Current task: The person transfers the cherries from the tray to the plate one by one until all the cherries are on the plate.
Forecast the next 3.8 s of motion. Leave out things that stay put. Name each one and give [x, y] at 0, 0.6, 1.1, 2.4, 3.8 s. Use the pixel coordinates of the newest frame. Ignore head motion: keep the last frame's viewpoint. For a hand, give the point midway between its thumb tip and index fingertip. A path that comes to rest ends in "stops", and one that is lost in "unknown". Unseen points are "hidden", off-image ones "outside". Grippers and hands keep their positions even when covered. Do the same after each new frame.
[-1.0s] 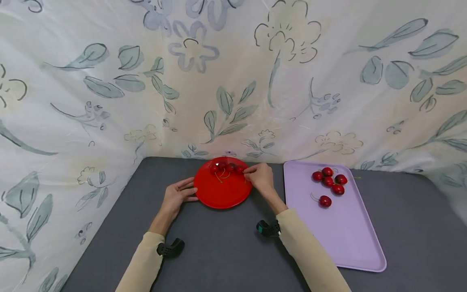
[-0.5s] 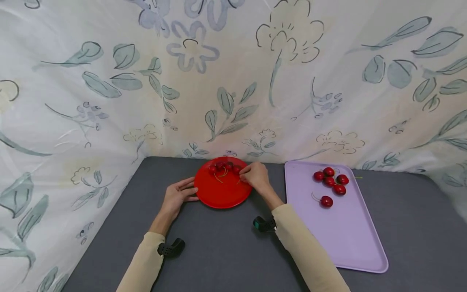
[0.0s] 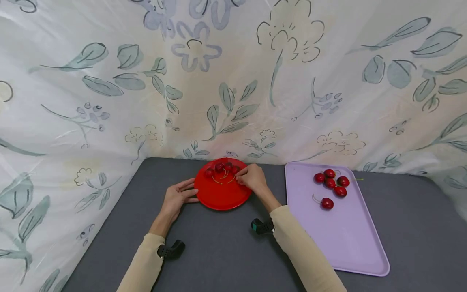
red cherry: [327, 204] [327, 204] [327, 204] hidden [302, 188]
right hand: [238, 177] [245, 173] [266, 172] [315, 197] [309, 184]

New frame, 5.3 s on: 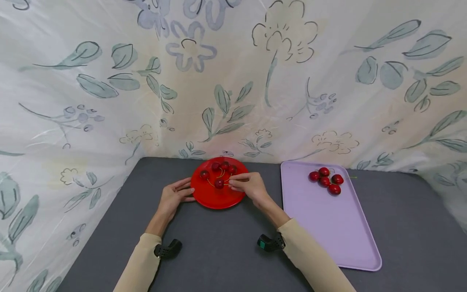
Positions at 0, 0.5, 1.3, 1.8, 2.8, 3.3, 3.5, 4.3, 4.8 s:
red cherry: [219, 184] [205, 183] [205, 178] stops
right hand: [232, 181] [215, 181] [217, 176] [217, 179] [234, 168] [275, 156] [291, 156] [344, 174] [348, 180]

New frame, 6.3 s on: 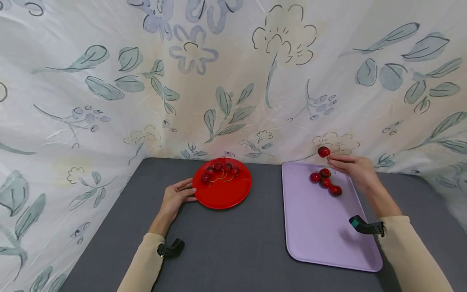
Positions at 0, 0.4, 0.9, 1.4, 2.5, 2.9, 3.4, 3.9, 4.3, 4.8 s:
red cherry: [324, 152] [310, 151] [284, 152] [257, 155] [220, 169] stops
right hand: [331, 159] [316, 158] [292, 159] [264, 161] [224, 175] [222, 178] [223, 178] [224, 177] [234, 165] [267, 155]

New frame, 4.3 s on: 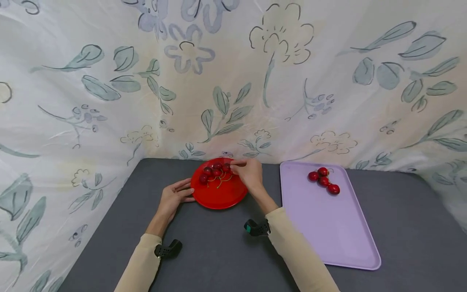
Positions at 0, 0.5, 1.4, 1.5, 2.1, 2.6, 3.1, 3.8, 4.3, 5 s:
red cherry: [323, 172] [323, 172] [323, 172] [323, 172] [322, 170] [320, 160] [307, 153] [290, 154] [253, 165] [225, 168]
right hand: [232, 164] [265, 154] [332, 159] [335, 162] [332, 168] [333, 163] [318, 159] [301, 160] [265, 171] [234, 172]

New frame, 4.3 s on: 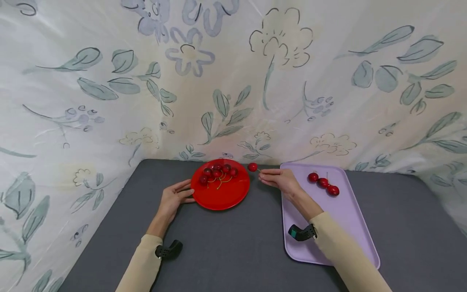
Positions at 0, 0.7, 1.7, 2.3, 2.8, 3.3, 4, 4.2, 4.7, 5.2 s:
red cherry: [252, 167] [225, 170] [222, 174] stops
red cherry: [333, 191] [333, 191] [333, 191] [333, 191] [333, 191] [333, 191] [336, 191] [330, 191] [320, 188] [290, 189]
right hand: [264, 174] [233, 174] [232, 178] [262, 164] [300, 158] [333, 167] [330, 175] [332, 174] [326, 172] [299, 172]

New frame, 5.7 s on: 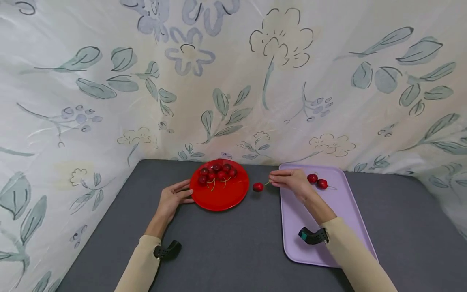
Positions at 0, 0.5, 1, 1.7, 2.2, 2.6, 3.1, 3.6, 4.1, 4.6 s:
red cherry: [258, 187] [241, 181] [225, 178] [219, 183] [217, 184] [217, 186] [217, 190] stops
right hand: [274, 175] [260, 173] [243, 171] [234, 175] [233, 178] [236, 179] [251, 173] [279, 163] [309, 166] [328, 176]

